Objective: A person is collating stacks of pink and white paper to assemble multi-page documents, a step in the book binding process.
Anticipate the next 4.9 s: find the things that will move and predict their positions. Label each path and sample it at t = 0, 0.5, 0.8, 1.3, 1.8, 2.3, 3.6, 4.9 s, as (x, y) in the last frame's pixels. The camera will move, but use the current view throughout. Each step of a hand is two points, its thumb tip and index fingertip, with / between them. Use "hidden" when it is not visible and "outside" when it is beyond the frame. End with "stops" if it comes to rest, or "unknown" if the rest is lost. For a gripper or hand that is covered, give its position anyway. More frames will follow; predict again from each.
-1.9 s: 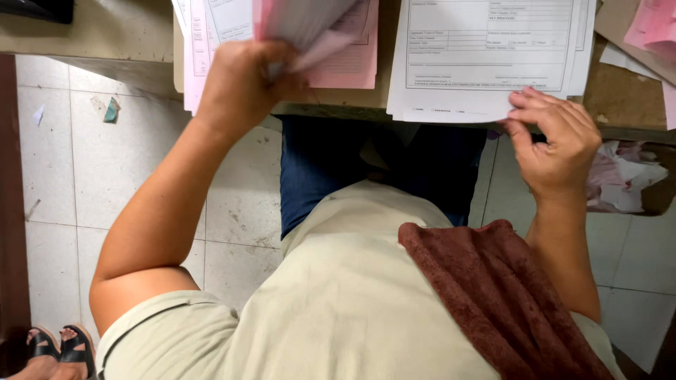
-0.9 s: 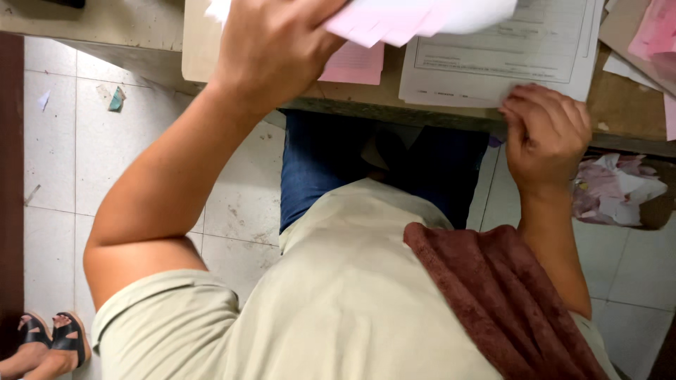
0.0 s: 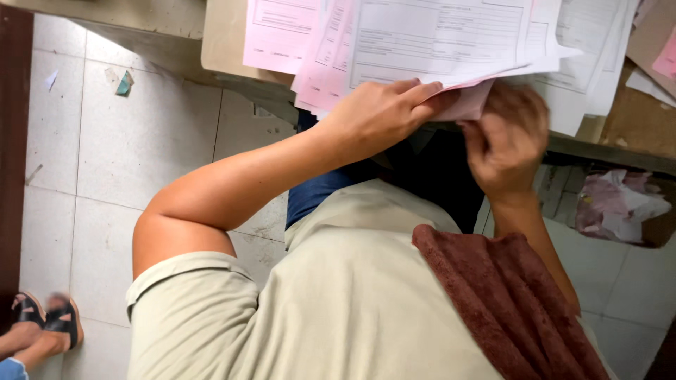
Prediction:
bundle of collated pink and white forms: (428, 42) (356, 22) (328, 12) (434, 31) (359, 20) (342, 10) (352, 8) outside
white printed form: (581, 58) (534, 48) (534, 49) (490, 84) hidden hidden hidden hidden
white printed form: hidden hidden hidden (584, 49) (584, 49) (545, 40) (559, 35) (426, 73)
left hand: (423, 130)/(433, 92) (352, 67)/(351, 63) (353, 75)/(348, 65) (412, 91)/(454, 72) (346, 78)/(350, 59) (333, 55)/(352, 43) (366, 60)/(333, 63) (331, 5)/outside
right hand: (462, 120)/(466, 115) (523, 108)/(517, 111) (530, 107)/(521, 103) (476, 109)/(493, 90) (518, 108)/(516, 106) (516, 107)/(513, 104) (588, 102)/(581, 103) (532, 90)/(504, 88)

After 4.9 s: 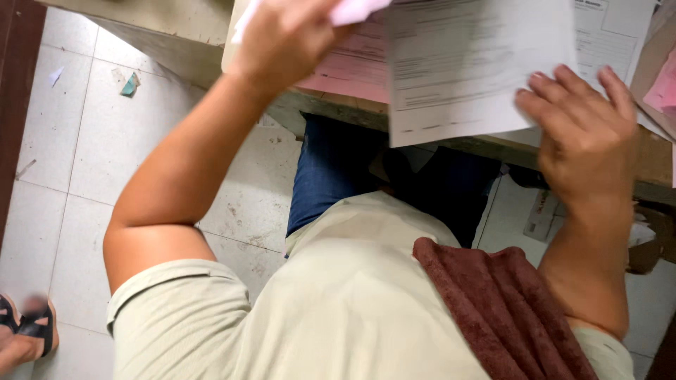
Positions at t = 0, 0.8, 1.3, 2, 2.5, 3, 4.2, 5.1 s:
bundle of collated pink and white forms: (343, 8) (349, 5) (452, 30) (371, 25) (401, 31) (395, 27) hidden (434, 43)
white printed form: (607, 42) (543, 62) hidden hidden hidden hidden hidden hidden
white printed form: hidden hidden (597, 59) (563, 58) (473, 83) hidden hidden hidden
white printed form: hidden hidden hidden hidden hidden hidden (541, 98) (497, 98)
left hand: (359, 16)/outside (361, 44)/(352, 36) (458, 108)/(456, 93) (370, 90)/(367, 85) (405, 74)/(432, 60) (385, 52)/(399, 48) unknown
right hand: (542, 106)/(515, 102) (561, 144)/(549, 118) (510, 115)/(507, 94) (563, 135)/(554, 127) (479, 114)/(466, 112) (534, 140)/(551, 114) (552, 142)/(559, 117) (488, 123)/(496, 99)

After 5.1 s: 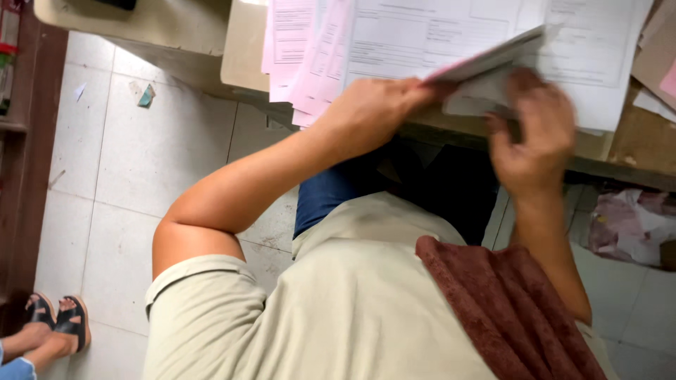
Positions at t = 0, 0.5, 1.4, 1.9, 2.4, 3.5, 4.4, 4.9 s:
bundle of collated pink and white forms: (423, 42) (349, 27) (384, 16) outside (330, 4) (435, 33) (403, 15) (394, 6)
white printed form: (586, 53) (540, 35) (469, 71) hidden hidden hidden hidden hidden
white printed form: hidden hidden (595, 42) (595, 42) (527, 30) hidden hidden hidden
white printed form: hidden hidden hidden hidden hidden (584, 30) (468, 68) hidden
left hand: (404, 107)/(423, 94) (355, 98)/(343, 100) (388, 68)/(421, 47) (345, 34)/(409, 23) (339, 55)/(341, 65) (422, 129)/(428, 101) (392, 71)/(407, 63) (355, 49)/(393, 44)
right hand: (483, 121)/(491, 96) (549, 127)/(542, 118) (475, 127)/(463, 117) (531, 134)/(543, 111) (516, 119)/(504, 109) (483, 118)/(485, 114) (480, 125)/(471, 111) (525, 130)/(553, 98)

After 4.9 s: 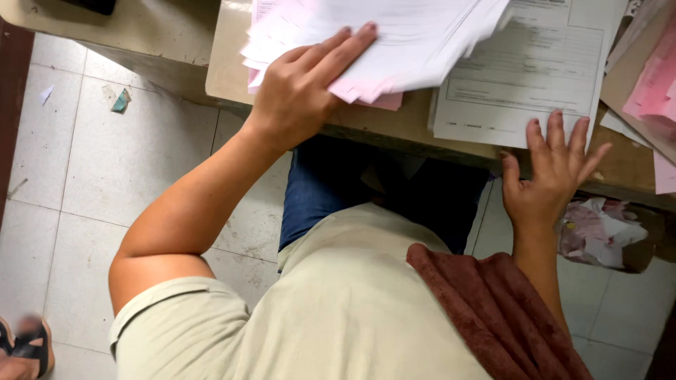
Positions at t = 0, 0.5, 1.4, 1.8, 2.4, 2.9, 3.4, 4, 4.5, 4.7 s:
bundle of collated pink and white forms: (386, 32) (315, 15) (332, 45) (324, 32) (405, 46) (374, 37) (308, 28) (375, 17) (340, 20) (365, 22)
white printed form: (523, 69) (489, 60) hidden hidden hidden hidden hidden hidden hidden hidden
white printed form: hidden hidden (514, 62) (518, 66) (462, 93) hidden hidden hidden hidden hidden
white printed form: hidden hidden hidden hidden (513, 75) (513, 75) (481, 62) hidden hidden hidden
white printed form: hidden hidden hidden hidden hidden hidden hidden (512, 58) (512, 58) (527, 56)
left hand: (347, 70)/(386, 67) (323, 66)/(348, 55) (319, 109)/(320, 112) (323, 105)/(322, 94) (396, 120)/(408, 95) (326, 74)/(337, 78) (331, 97)/(319, 86) (379, 84)/(401, 72) (320, 91)/(321, 97) (345, 92)/(347, 89)
right hand: (505, 147)/(531, 119) (484, 144)/(480, 125) (519, 148)/(512, 133) (509, 148)/(505, 132) (446, 140)/(437, 129) (508, 155)/(524, 127) (509, 136)/(504, 122) (489, 138)/(524, 101) (523, 147)/(517, 129) (526, 142)/(521, 125)

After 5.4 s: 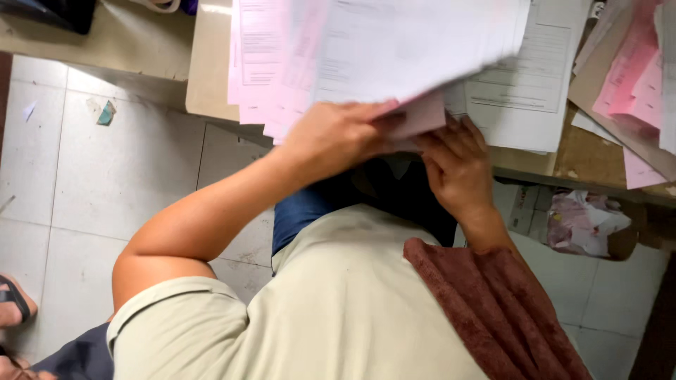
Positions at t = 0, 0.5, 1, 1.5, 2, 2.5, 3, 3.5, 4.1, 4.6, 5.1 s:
bundle of collated pink and white forms: (401, 53) (400, 66) (362, 31) (317, 40) (287, 34) (370, 52) (299, 54) (360, 66) (299, 53) (380, 65) (315, 27)
white printed form: (523, 74) (523, 74) (523, 74) (509, 64) (445, 60) hidden hidden hidden hidden hidden hidden
white printed form: hidden hidden hidden hidden hidden (491, 73) (481, 59) hidden hidden hidden hidden
white printed form: hidden hidden hidden hidden hidden hidden hidden (508, 72) (479, 67) (462, 103) (381, 85)
left hand: (379, 133)/(395, 107) (381, 143)/(395, 125) (343, 72)/(373, 66) (303, 114)/(304, 108) (296, 86)/(302, 77) (342, 122)/(383, 102) (318, 136)/(294, 136) (368, 149)/(367, 126) (291, 123)/(279, 136) (363, 136)/(384, 127) (363, 28)/(364, 8)
right hand: (429, 147)/(420, 138) (471, 152)/(487, 138) (488, 152)/(520, 118) (498, 147)/(491, 134) (464, 139)/(456, 126) (454, 139)/(462, 110) (471, 141)/(464, 129) (406, 138)/(400, 131) (486, 150)/(480, 137) (428, 144)/(415, 140) (430, 144)/(410, 133)

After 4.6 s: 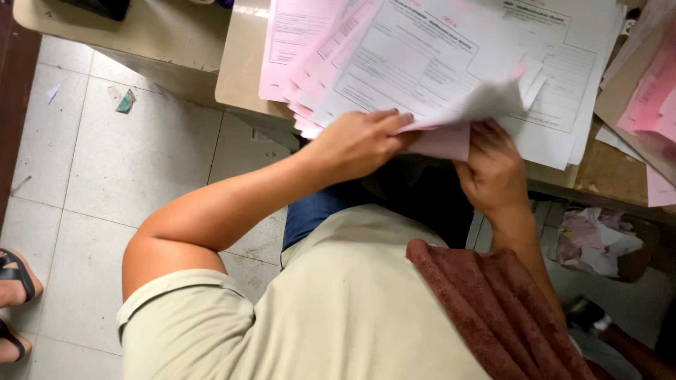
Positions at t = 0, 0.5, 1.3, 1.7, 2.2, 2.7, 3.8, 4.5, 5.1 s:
bundle of collated pink and white forms: (417, 69) (372, 24) (375, 47) (349, 22) (445, 63) hidden (427, 73) (350, 43) (416, 74)
white printed form: (496, 111) (416, 88) hidden hidden hidden hidden hidden hidden hidden
white printed form: (560, 84) (560, 84) (560, 84) (533, 74) (535, 131) (476, 118) hidden hidden hidden
white printed form: hidden hidden hidden hidden hidden hidden (566, 92) (522, 82) hidden
left hand: (393, 137)/(415, 129) (419, 28)/(424, 8) (329, 86)/(369, 60) (335, 94)/(338, 92) (416, 151)/(452, 119) (352, 36)/(426, 38) (412, 138)/(416, 131) (334, 113)/(339, 106) (401, 155)/(406, 129)
right hand: (457, 149)/(444, 144) (459, 150)/(441, 137) (518, 168)/(516, 153) (508, 149)/(502, 149) (464, 132)/(482, 155) (495, 154)/(478, 146) (472, 151)/(477, 143) (525, 156)/(517, 147) (453, 148)/(450, 135)

